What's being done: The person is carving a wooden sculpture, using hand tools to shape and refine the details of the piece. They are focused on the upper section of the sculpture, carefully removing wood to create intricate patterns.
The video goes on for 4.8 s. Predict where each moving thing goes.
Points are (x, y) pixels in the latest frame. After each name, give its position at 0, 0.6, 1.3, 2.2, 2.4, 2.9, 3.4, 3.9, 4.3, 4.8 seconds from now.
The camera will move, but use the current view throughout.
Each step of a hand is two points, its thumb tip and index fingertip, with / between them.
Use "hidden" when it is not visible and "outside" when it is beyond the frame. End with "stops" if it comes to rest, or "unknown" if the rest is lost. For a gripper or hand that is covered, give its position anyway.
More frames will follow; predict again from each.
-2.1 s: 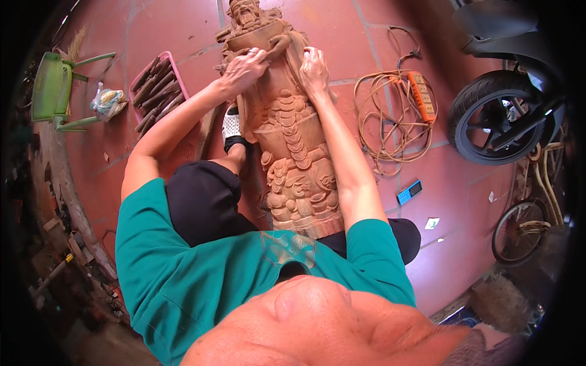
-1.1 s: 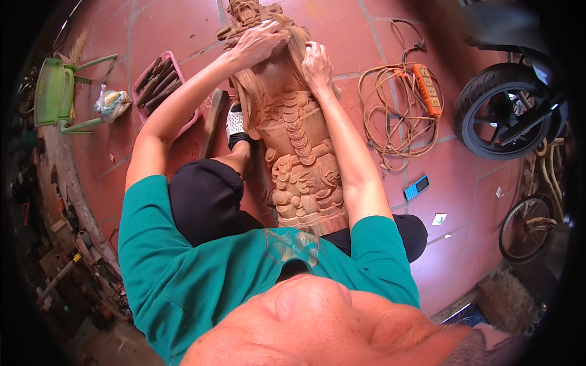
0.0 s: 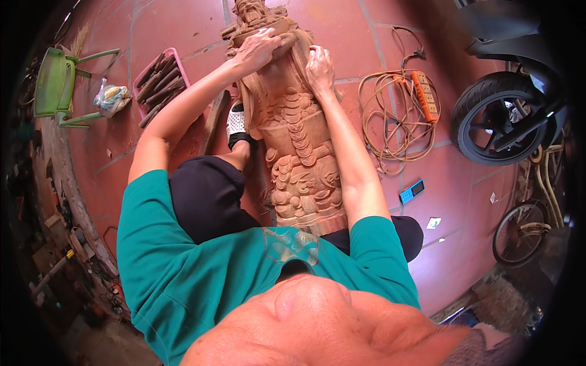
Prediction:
left hand: (273, 44)/(280, 41) (273, 43)/(276, 43) (265, 47)/(267, 46) (267, 39)/(267, 39) (281, 25)/(280, 25) (267, 30)/(266, 31) (277, 29)/(274, 32) (284, 28)/(278, 27) (267, 44)/(263, 45) (283, 44)/(282, 42)

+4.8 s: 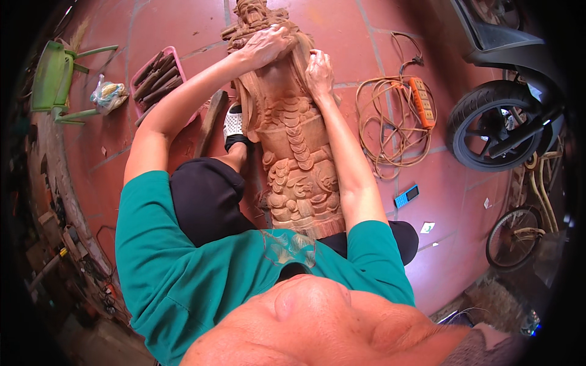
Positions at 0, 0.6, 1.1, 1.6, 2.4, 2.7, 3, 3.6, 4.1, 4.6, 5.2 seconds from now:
wooden-handled carving chisel: (254, 46) (261, 47) hidden hidden (267, 56) (266, 52) (262, 67) (262, 62) (267, 61) (270, 68) (274, 76)
left hand: (282, 47)/(280, 44) (278, 50)/(280, 45) (286, 41)/(286, 39) (285, 40)/(284, 39) (280, 60)/(281, 52) (281, 55)/(286, 47) (278, 69)/(277, 61) (274, 68)/(275, 59) (280, 67)/(278, 63) (277, 64)/(278, 62) (280, 77)/(291, 74)

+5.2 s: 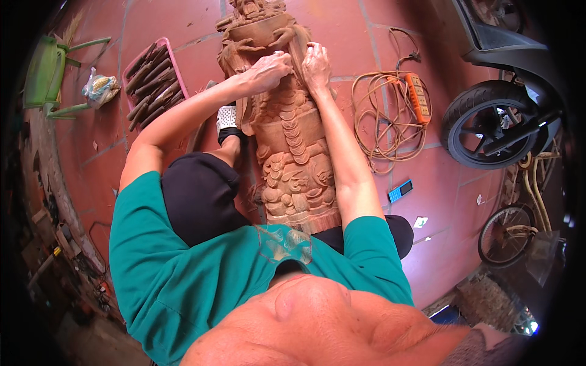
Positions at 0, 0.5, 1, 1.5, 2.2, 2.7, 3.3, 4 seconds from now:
wooden-handled carving chisel: (269, 68) (271, 77) (282, 54) (318, 48) (318, 52) (317, 52) (316, 53) (315, 32)
left hand: (276, 69)/(287, 66) (278, 77)/(288, 76) (274, 63)/(277, 52) (252, 44)/(248, 30) (256, 48)/(251, 33) stops
right hand: (310, 47)/(311, 42) (310, 47)/(311, 43) (290, 57)/(289, 55) (313, 46)/(313, 44) (301, 43)/(307, 43) (301, 39)/(308, 40) (299, 36)/(306, 37) (292, 22)/(298, 22)

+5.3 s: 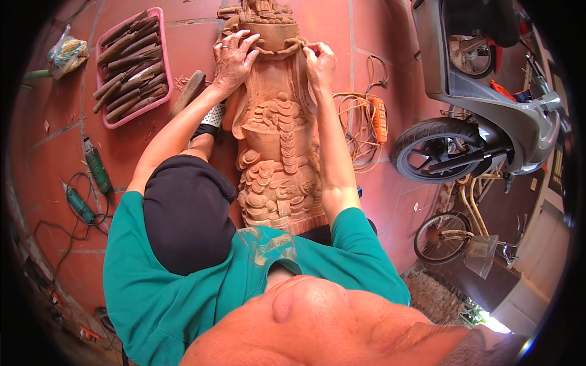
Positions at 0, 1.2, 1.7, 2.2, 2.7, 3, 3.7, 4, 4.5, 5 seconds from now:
wooden-handled carving chisel: (313, 55) (293, 60) (291, 64) (288, 61) (290, 58) (290, 56) (288, 55) (286, 48) (291, 57) (295, 61)
right hand: (306, 46)/(308, 45) (281, 51)/(281, 48) (277, 48)/(278, 48) (276, 48)/(277, 48) (275, 43)/(279, 44) (274, 41)/(278, 41) (272, 41)/(275, 41) (271, 33)/(274, 35) (275, 41)/(278, 43) (280, 45)/(281, 47)

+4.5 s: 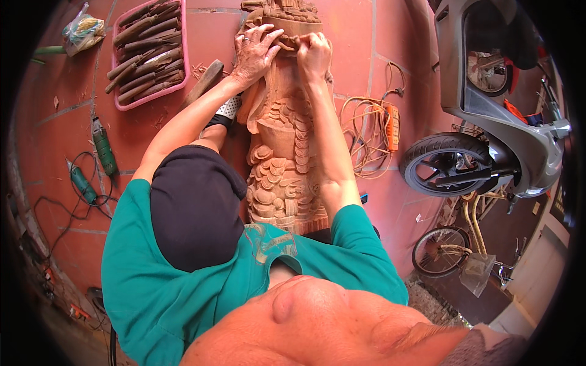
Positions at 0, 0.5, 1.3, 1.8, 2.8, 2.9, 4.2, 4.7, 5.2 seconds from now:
wooden-handled carving chisel: (313, 57) (317, 61) (311, 39) (312, 57) (316, 50) (315, 51) (313, 43) (306, 44) (307, 39)
left hand: (279, 47)/(281, 30) (280, 48)/(283, 30) (279, 46)/(282, 29) (280, 47)/(283, 30) (277, 52)/(265, 27) (277, 52)/(265, 27) (277, 50)/(266, 26) (275, 51)/(263, 25) (278, 53)/(261, 24)
right hand: (299, 39)/(302, 41) (303, 43)/(305, 45) (296, 22)/(300, 23) (297, 41)/(301, 42) (295, 29)/(299, 30) (296, 33)/(301, 34) (289, 28)/(292, 28) (285, 28)/(289, 29) (285, 30)/(287, 31)

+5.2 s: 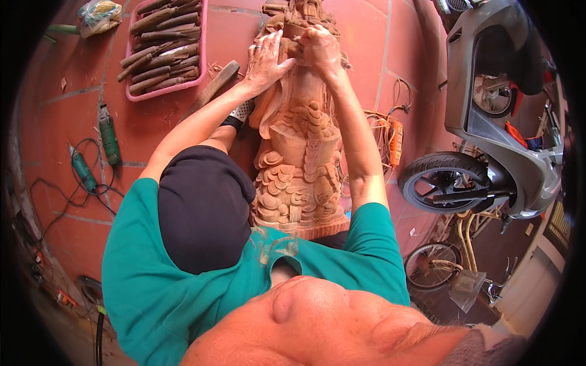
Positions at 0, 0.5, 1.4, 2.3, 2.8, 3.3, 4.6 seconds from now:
wooden-handled carving chisel: (323, 50) (307, 38) (334, 57) (269, 51) (268, 37) (259, 34) (276, 36)
left hand: (294, 60)/(280, 30) (295, 60)/(282, 30) (293, 62)/(281, 32) (271, 55)/(273, 51) (278, 41)/(281, 34) (287, 41)/(283, 38) (304, 45)/(297, 41)
right hand: (303, 39)/(305, 40) (284, 37)/(287, 32) (305, 53)/(310, 50) (330, 100)/(335, 90) (327, 98)/(332, 92) stops

